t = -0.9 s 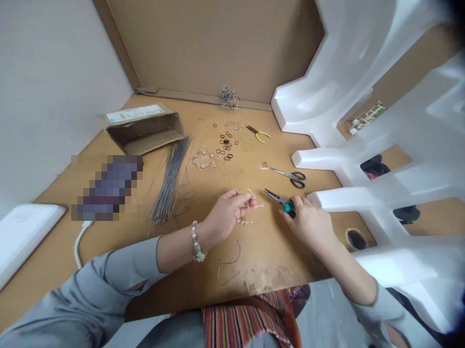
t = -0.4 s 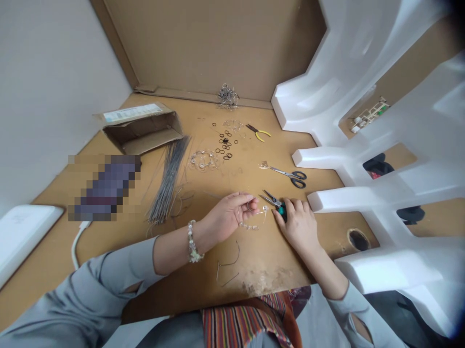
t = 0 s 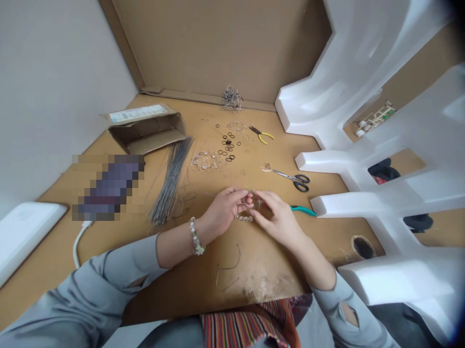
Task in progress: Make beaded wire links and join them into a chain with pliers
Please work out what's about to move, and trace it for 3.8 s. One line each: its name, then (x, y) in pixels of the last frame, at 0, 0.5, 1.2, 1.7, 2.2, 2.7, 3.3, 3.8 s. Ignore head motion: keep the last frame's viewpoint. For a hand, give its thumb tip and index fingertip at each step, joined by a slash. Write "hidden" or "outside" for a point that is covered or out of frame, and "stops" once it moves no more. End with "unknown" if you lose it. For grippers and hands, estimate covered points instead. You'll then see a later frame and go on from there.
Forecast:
beaded wire chain: (248, 211) (251, 201) (251, 201) (252, 206) (251, 203) (250, 205) (252, 202) (254, 202)
left hand: (250, 191)/(248, 195) (248, 188)/(251, 193) (249, 189)/(252, 195) (254, 195)/(255, 203) (254, 198)/(255, 199) (252, 197)/(255, 200) (251, 197)/(252, 201) (250, 201)/(253, 202)
right hand: (253, 213)/(250, 193) (260, 191)/(255, 192) (260, 195)/(255, 195) (259, 197)/(253, 197) (261, 195)/(256, 195) (259, 198)/(259, 202) (261, 198)/(257, 200) (259, 202)/(260, 202)

